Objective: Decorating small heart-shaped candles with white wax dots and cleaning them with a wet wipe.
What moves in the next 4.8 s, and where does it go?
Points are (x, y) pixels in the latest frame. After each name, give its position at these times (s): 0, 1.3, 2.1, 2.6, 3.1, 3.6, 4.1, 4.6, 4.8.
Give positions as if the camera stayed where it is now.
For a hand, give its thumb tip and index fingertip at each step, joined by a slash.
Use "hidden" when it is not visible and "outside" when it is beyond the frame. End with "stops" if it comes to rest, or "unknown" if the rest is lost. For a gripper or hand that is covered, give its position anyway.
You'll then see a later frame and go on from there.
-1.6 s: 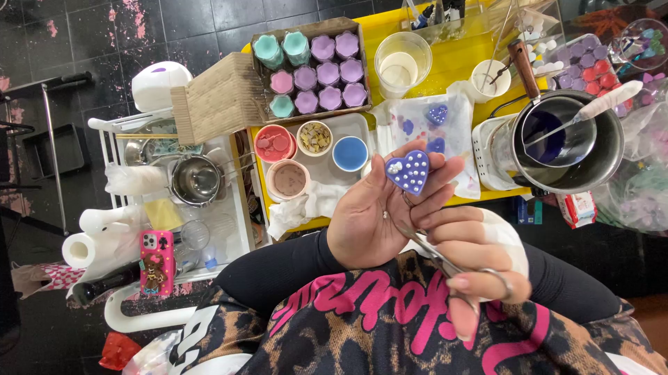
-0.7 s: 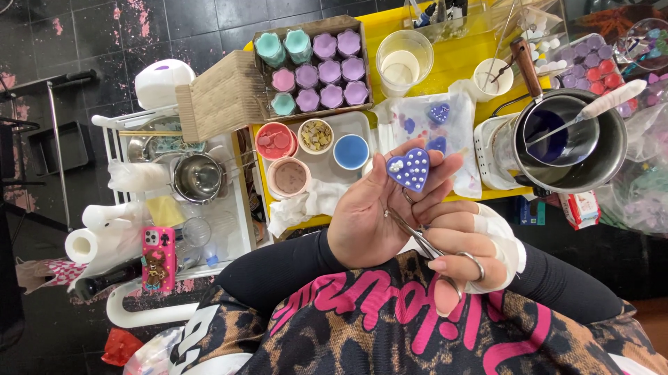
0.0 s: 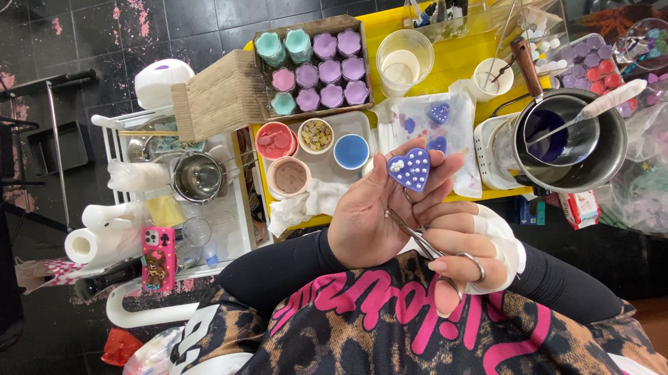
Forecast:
purple heart candle with white dots: (409, 169) (412, 185) (419, 194) (420, 195) (421, 195) (392, 185) (393, 180) (384, 174) (357, 168)
metal scissor-handled tweezers: (430, 250) (483, 272) (455, 266) (445, 262) (449, 262) (511, 265) (504, 261) (489, 244) (455, 177)
left hand: (372, 153)/(421, 140) (379, 159)/(426, 160) (382, 195)/(404, 174) (388, 196)/(407, 176) (387, 192)/(410, 176) (369, 157)/(403, 169) (363, 154)/(393, 160) (351, 149)/(384, 155) (326, 150)/(356, 153)
right hand: (439, 316)/(437, 260) (534, 338)/(505, 278) (463, 338)/(466, 293) (446, 329)/(454, 292) (453, 335)/(458, 292) (538, 336)/(538, 282) (536, 330)/(536, 275) (537, 319)/(524, 260) (474, 183)/(461, 172)

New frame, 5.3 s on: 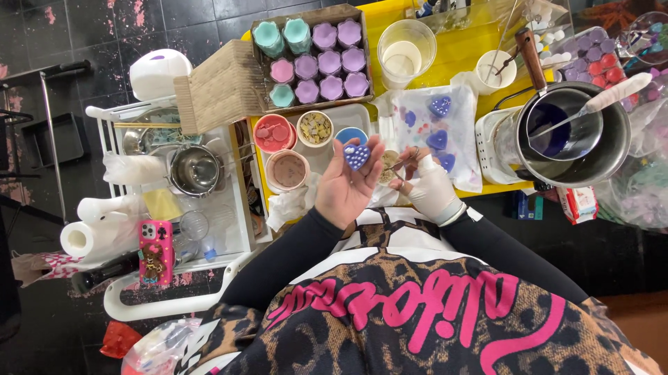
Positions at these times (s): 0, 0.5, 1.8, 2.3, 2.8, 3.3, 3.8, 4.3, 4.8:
purple heart candle with white dots: (356, 156) (362, 145) (361, 153) (368, 155) (360, 153) (345, 165) (351, 170) (349, 172) (375, 138)
metal scissor-handled tweezers: (401, 167) (403, 165) (383, 182) (371, 189) (395, 182) (387, 171) (391, 167) (444, 163) (502, 163)
left hand: (333, 144)/(355, 143) (341, 133)/(362, 133) (340, 143)/(363, 140) (345, 143)/(367, 140) (338, 142)/(355, 139) (322, 154)/(336, 151) (321, 156)/(354, 154) (363, 187)/(361, 161) (390, 146)/(385, 129)
right hand: (389, 184)/(403, 159) (400, 182)/(403, 164) (383, 199)/(383, 189) (369, 198)/(370, 191) (382, 194)/(387, 186) (380, 178)/(381, 166) (385, 171)/(388, 161) (433, 163)/(440, 154) (491, 163)/(500, 154)

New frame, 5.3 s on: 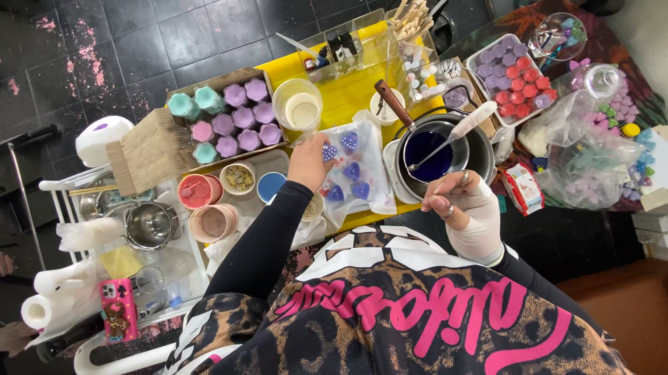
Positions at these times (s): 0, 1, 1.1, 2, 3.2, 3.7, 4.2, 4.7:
metal scissor-handled tweezers: (447, 200) (461, 204) (462, 202) (468, 206) (367, 201) (325, 235) hidden hidden
plain purple heart candle: (352, 171) (352, 171) (352, 171) (354, 165) (291, 190) (260, 209) (237, 213) (244, 214)
left hand: (336, 163)/(326, 145) (320, 153)/(314, 137) (313, 154)/(314, 132) (359, 176)/(345, 158) (281, 191)/(299, 170) (247, 205)/(276, 188) (248, 212)/(253, 191) (258, 212)/(261, 196)
right hand: (436, 201)/(444, 191) (450, 202)/(459, 191) (451, 201)/(459, 190) (456, 204)/(467, 193) (360, 212)/(356, 204) (330, 226)/(320, 222) (280, 237)/(292, 230) (275, 231)/(282, 226)

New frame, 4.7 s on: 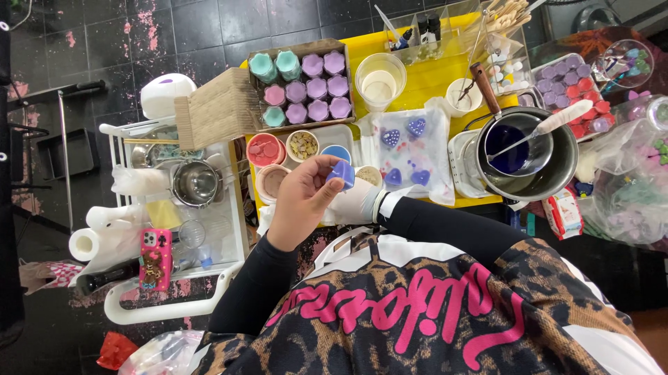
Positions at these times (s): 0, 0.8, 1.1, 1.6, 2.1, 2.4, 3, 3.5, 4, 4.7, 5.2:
plain purple heart candle: (341, 175) (354, 174) (390, 177) (442, 186) (422, 174) (403, 163) (409, 179) (413, 182) (420, 171) (418, 175) (424, 178)
left hand: (341, 180)/(341, 166) (350, 178)/(353, 166) (405, 196)/(388, 160) (450, 222)/(455, 156) (416, 186)/(423, 162) (385, 169)/(408, 152) (416, 194)/(400, 163) (421, 197)/(406, 168) (416, 191)/(404, 163) (423, 199)/(405, 169) (425, 204)/(410, 171)
right hand: (326, 209)/(332, 206) (336, 192)/(333, 183) (426, 162)/(388, 158) (458, 180)/(434, 170) (473, 164)/(427, 164) (544, 167)/(449, 154) (543, 174)/(441, 160) (548, 173)/(459, 157) (518, 279)/(498, 160) (492, 281)/(476, 164) (504, 281)/(470, 176)

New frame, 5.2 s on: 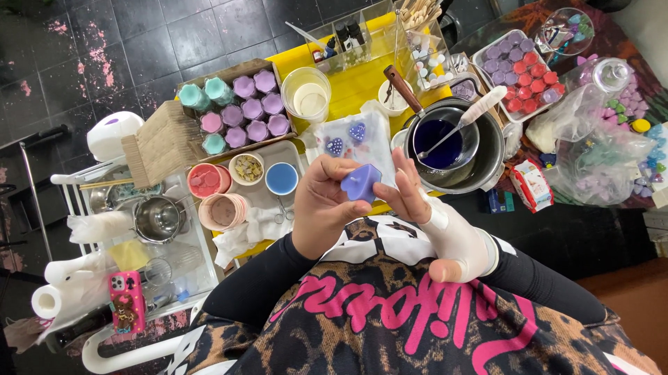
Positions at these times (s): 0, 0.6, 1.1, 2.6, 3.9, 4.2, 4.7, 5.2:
plain purple heart candle: (360, 182) (416, 151) (410, 127) (417, 149) (439, 126) (448, 131) (449, 137) (442, 147)
left hand: (366, 207)/(347, 177) (413, 169)/(401, 147) (413, 142)/(400, 128) (417, 169)/(415, 137) (422, 123)/(445, 122) (447, 147)/(445, 121) (455, 158)/(449, 122) (447, 161)/(443, 132)
right hand: (439, 276)/(397, 175) (512, 223)/(456, 145) (459, 200)/(460, 142) (431, 214)/(445, 171) (466, 197)/(477, 145) (524, 183)/(518, 122) (570, 156)/(488, 124) (581, 153)/(493, 127)

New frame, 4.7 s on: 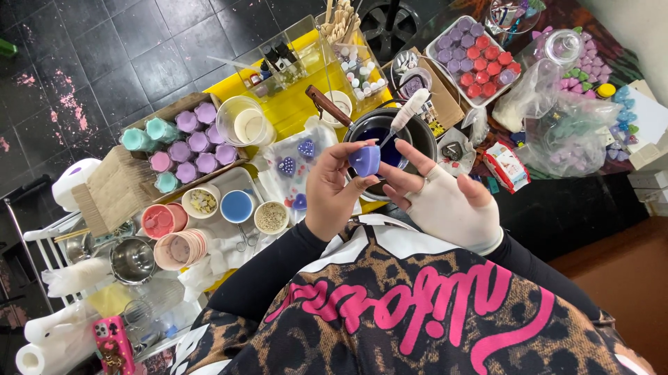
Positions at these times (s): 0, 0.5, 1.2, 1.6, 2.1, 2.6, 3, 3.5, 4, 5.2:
plain purple heart candle: (364, 160) (359, 171) (369, 188) (367, 185) (375, 186) (375, 184) (369, 186) (357, 196) (375, 194) (373, 213)
left hand: (375, 180)/(361, 145) (369, 183)/(356, 157) (380, 212)/(375, 172) (376, 207)/(373, 169) (379, 209)/(376, 171) (379, 205)/(374, 168) (358, 205)/(376, 166) (347, 220)/(364, 174) (376, 217)/(372, 176) (381, 236)/(365, 183)
right hand: (465, 175)/(398, 143) (479, 168)/(404, 145) (399, 238)/(398, 178) (399, 244)/(391, 196) (462, 228)/(434, 163) (467, 217)/(423, 163) (414, 213)/(407, 149) (409, 210)/(409, 157) (378, 216)/(391, 178) (498, 168)/(464, 126)

